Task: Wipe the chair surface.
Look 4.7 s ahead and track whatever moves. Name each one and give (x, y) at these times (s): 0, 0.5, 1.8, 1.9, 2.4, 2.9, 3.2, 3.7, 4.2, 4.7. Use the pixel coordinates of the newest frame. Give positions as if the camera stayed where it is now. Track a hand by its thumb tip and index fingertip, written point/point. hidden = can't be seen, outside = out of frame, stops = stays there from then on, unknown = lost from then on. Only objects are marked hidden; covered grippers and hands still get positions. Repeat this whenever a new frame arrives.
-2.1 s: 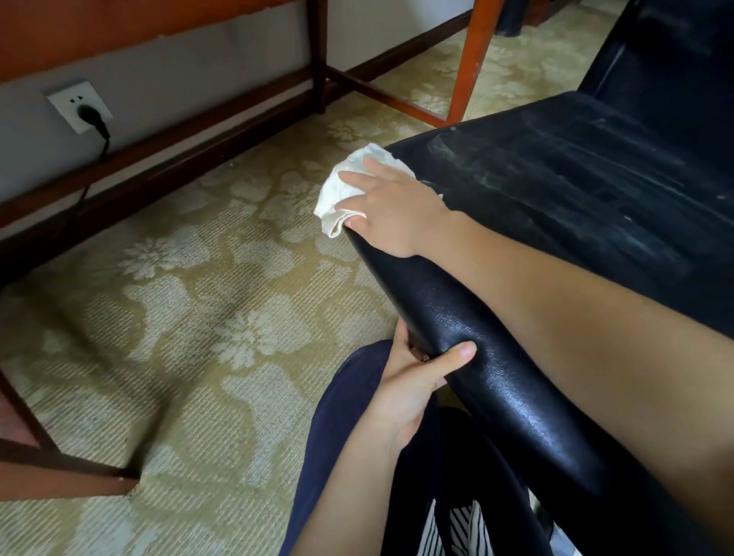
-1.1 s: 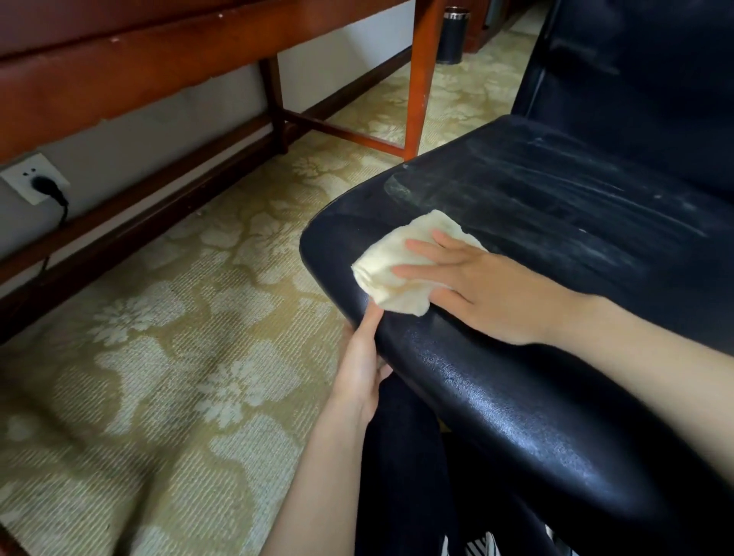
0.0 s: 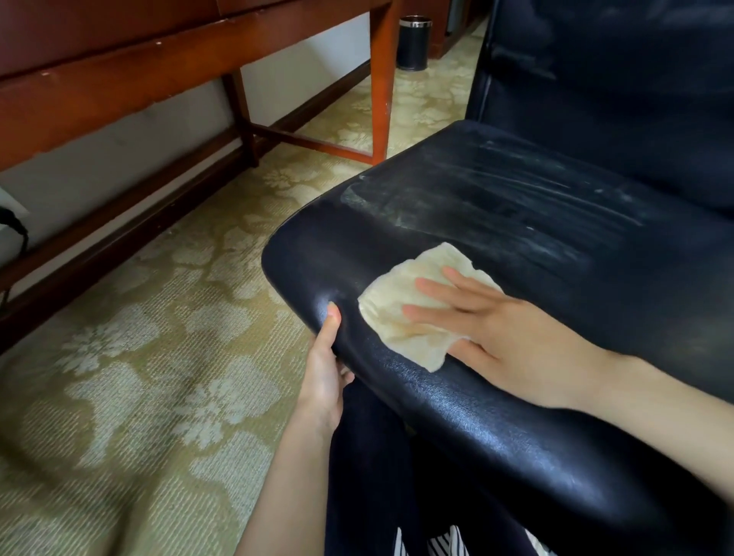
white cleaning cloth: (422, 303) (402, 269) (487, 320) (473, 309) (369, 201) (382, 213) (464, 283) (504, 296) (419, 197) (454, 222)
black leather swivel chair: (533, 246) (532, 247) (549, 243) (547, 240) (545, 232) (543, 233) (547, 240) (552, 231) (557, 217) (559, 227)
left hand: (338, 303)/(362, 313) (345, 308)/(363, 312) (345, 321)/(360, 319) (347, 321)/(359, 317) (348, 320)/(361, 315) (353, 318)/(357, 319) (348, 317)/(300, 295) (411, 254)/(368, 217) (419, 255)/(372, 219) (405, 250)/(367, 216)
right hand: (448, 344)/(409, 316) (415, 287)/(379, 261) (508, 348)/(463, 314) (496, 334)/(452, 294) (377, 204)/(347, 198) (392, 225)/(362, 210) (480, 318)/(448, 284) (527, 324)/(483, 288) (414, 206)/(395, 180) (447, 236)/(429, 253)

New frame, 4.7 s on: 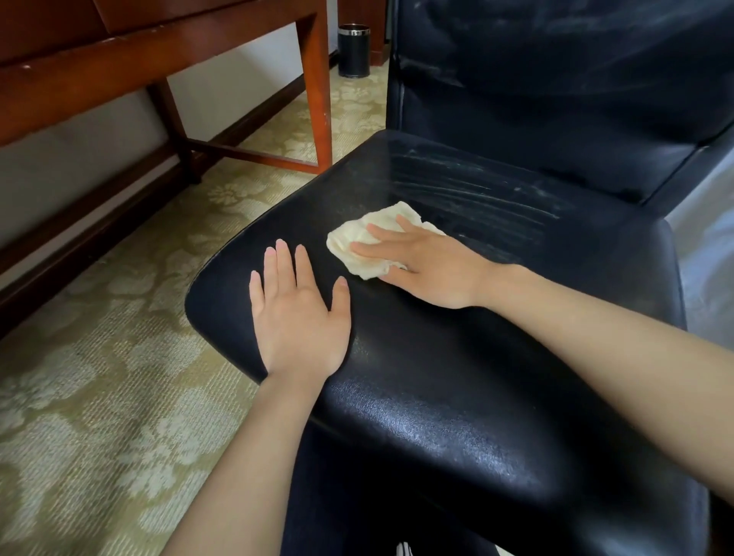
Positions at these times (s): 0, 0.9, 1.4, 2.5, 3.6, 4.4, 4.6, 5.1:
white cleaning cloth: (378, 238) (429, 261) (370, 193) (507, 296) (349, 160) (221, 228) (291, 179) (399, 186)
black leather swivel chair: (479, 235) (490, 233) (484, 228) (483, 236) (430, 221) (433, 213) (442, 205) (483, 221)
left hand: (333, 270)/(293, 237) (327, 263)/(293, 228) (327, 262)/(292, 225) (328, 261)/(294, 226) (327, 263)/(295, 229) (322, 265)/(302, 243) (315, 255)/(292, 224) (306, 226)/(298, 195)
right hand: (373, 252)/(358, 271) (422, 276)/(399, 293) (354, 205)/(343, 201) (516, 318)/(482, 302) (316, 158)/(331, 179) (217, 220)/(242, 235) (282, 185)/(283, 192) (404, 196)/(392, 192)

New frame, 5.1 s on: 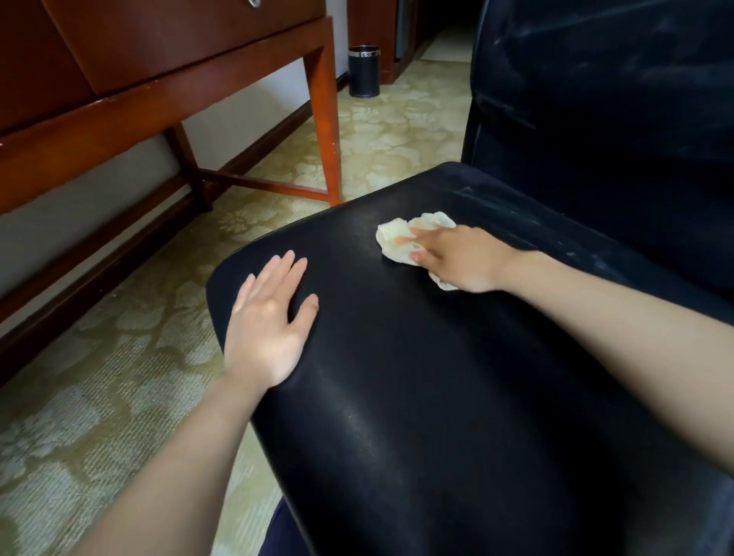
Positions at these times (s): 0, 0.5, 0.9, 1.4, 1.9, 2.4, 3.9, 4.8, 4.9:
white cleaning cloth: (413, 238) (539, 364) (635, 478) outside outside (656, 551) (550, 311) (602, 419) (604, 416)
black leather swivel chair: (510, 281) (547, 303) (534, 307) (548, 323) (552, 327) (551, 337) (579, 322) (573, 331) (573, 327)
left hand: (311, 287)/(302, 250) (405, 312)/(387, 264) (522, 375)/(484, 312) (536, 384)/(494, 319) (530, 382)/(493, 315) (511, 379)/(485, 312) (481, 382)/(474, 308) (475, 381)/(474, 311) (474, 382)/(474, 310)
right hand: (419, 252)/(406, 244) (544, 384)/(499, 365) (651, 535)/(595, 473) outside outside outside/(617, 526) (530, 322)/(513, 336) (587, 450)/(558, 401) (602, 448)/(561, 404)

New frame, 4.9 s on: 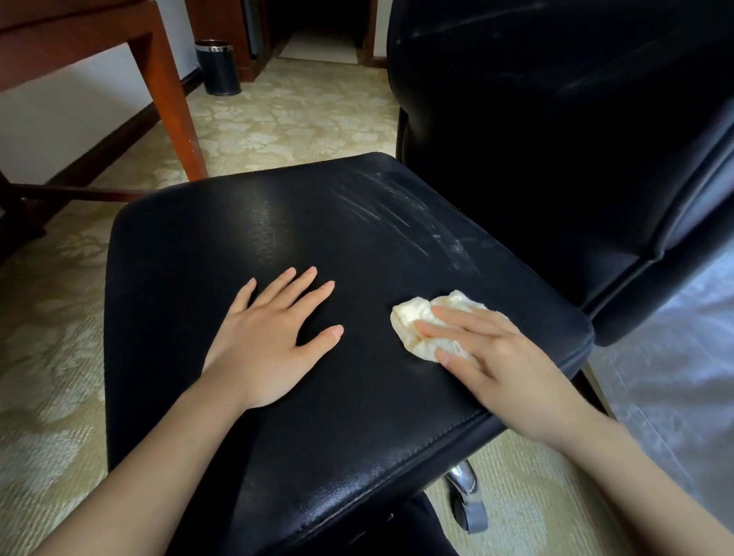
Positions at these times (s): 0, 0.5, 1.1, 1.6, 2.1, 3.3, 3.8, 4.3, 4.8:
white cleaning cloth: (438, 326) (453, 226) (460, 292) (499, 289) (504, 249) (359, 219) (401, 269) (420, 269) (400, 216)
black leather swivel chair: (407, 264) (395, 259) (400, 259) (406, 263) (400, 264) (416, 258) (415, 258) (412, 259) (392, 246)
left hand: (337, 325)/(336, 270) (341, 323)/(338, 269) (344, 315)/(335, 270) (346, 317)/(338, 271) (353, 316)/(340, 271) (338, 319)/(336, 271) (336, 319)/(334, 272) (342, 324)/(337, 269) (388, 320)/(353, 273)
right hand: (440, 349)/(410, 327) (454, 232)/(459, 244) (451, 313)/(428, 297) (499, 298)/(497, 302) (507, 263)/(507, 262) (349, 226)/(344, 220) (396, 278)/(376, 276) (420, 272)/(406, 257) (396, 224)/(394, 224)

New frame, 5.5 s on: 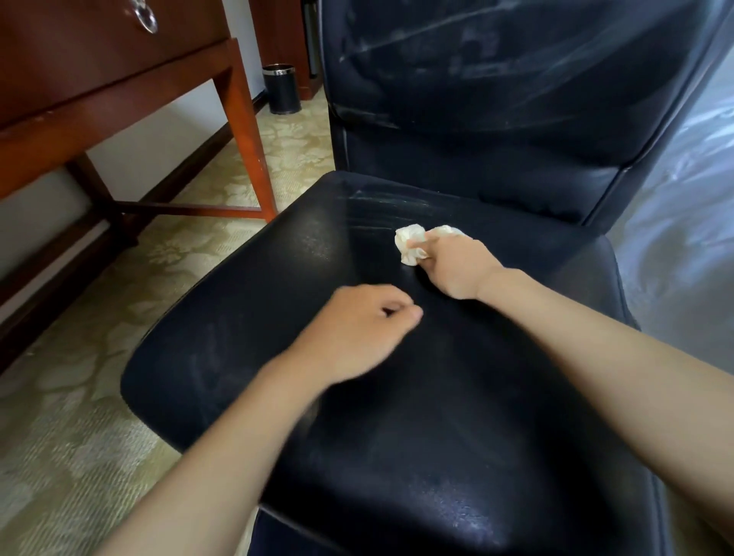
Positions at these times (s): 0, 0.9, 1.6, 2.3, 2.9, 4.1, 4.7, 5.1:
white cleaning cloth: (421, 243) (391, 274) (388, 267) (393, 373) (343, 258) (337, 251) (342, 257) (341, 356)
black leather swivel chair: (442, 264) (427, 263) (374, 295) (353, 281) (349, 276) (336, 277) (344, 270) (346, 273)
left hand: (405, 298)/(407, 298) (286, 342)/(236, 302) (418, 523)/(336, 398) (313, 371)/(231, 344) (314, 377)/(221, 351) (307, 379)/(208, 322) (310, 378)/(211, 325) (313, 383)/(213, 327)
right hand: (424, 260)/(409, 266) (395, 280)/(383, 279) (385, 274)/(383, 273) (384, 392)/(370, 421) (338, 262)/(332, 257) (336, 257)/(323, 243) (336, 268)/(327, 259) (350, 364)/(346, 395)

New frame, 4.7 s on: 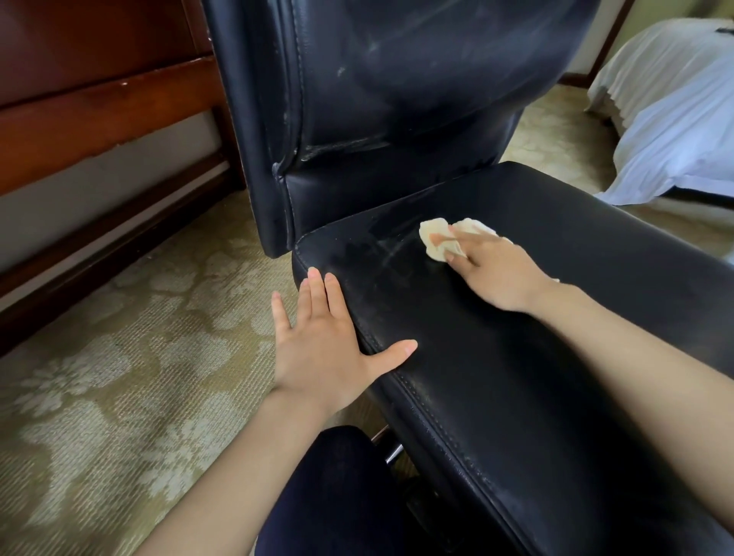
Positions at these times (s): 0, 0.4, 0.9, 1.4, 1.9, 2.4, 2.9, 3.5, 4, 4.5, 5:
white cleaning cloth: (454, 238) (454, 326) (434, 219) (441, 193) (354, 217) (367, 260) (386, 310) (315, 233) (384, 316) (484, 420) (365, 286)
black leather swivel chair: (470, 246) (471, 250) (465, 242) (453, 229) (455, 228) (464, 240) (460, 247) (464, 244) (476, 264) (474, 281) (481, 272)
left hand: (414, 338)/(326, 266) (413, 344)/(327, 269) (410, 341)/(326, 266) (409, 340)/(327, 261) (405, 336)/(325, 262) (402, 334)/(322, 261) (410, 344)/(314, 282) (431, 388)/(328, 305) (448, 424)/(357, 321) (447, 472)/(359, 342) (417, 402)/(347, 310)
right hand: (447, 246)/(437, 237) (456, 336)/(453, 363) (434, 222)/(427, 218) (424, 193)/(419, 199) (332, 226)/(324, 231) (349, 275)/(321, 259) (386, 318)/(364, 326) (309, 248)/(306, 260) (386, 332)/(389, 355) (482, 444)/(440, 413) (363, 297)/(339, 307)

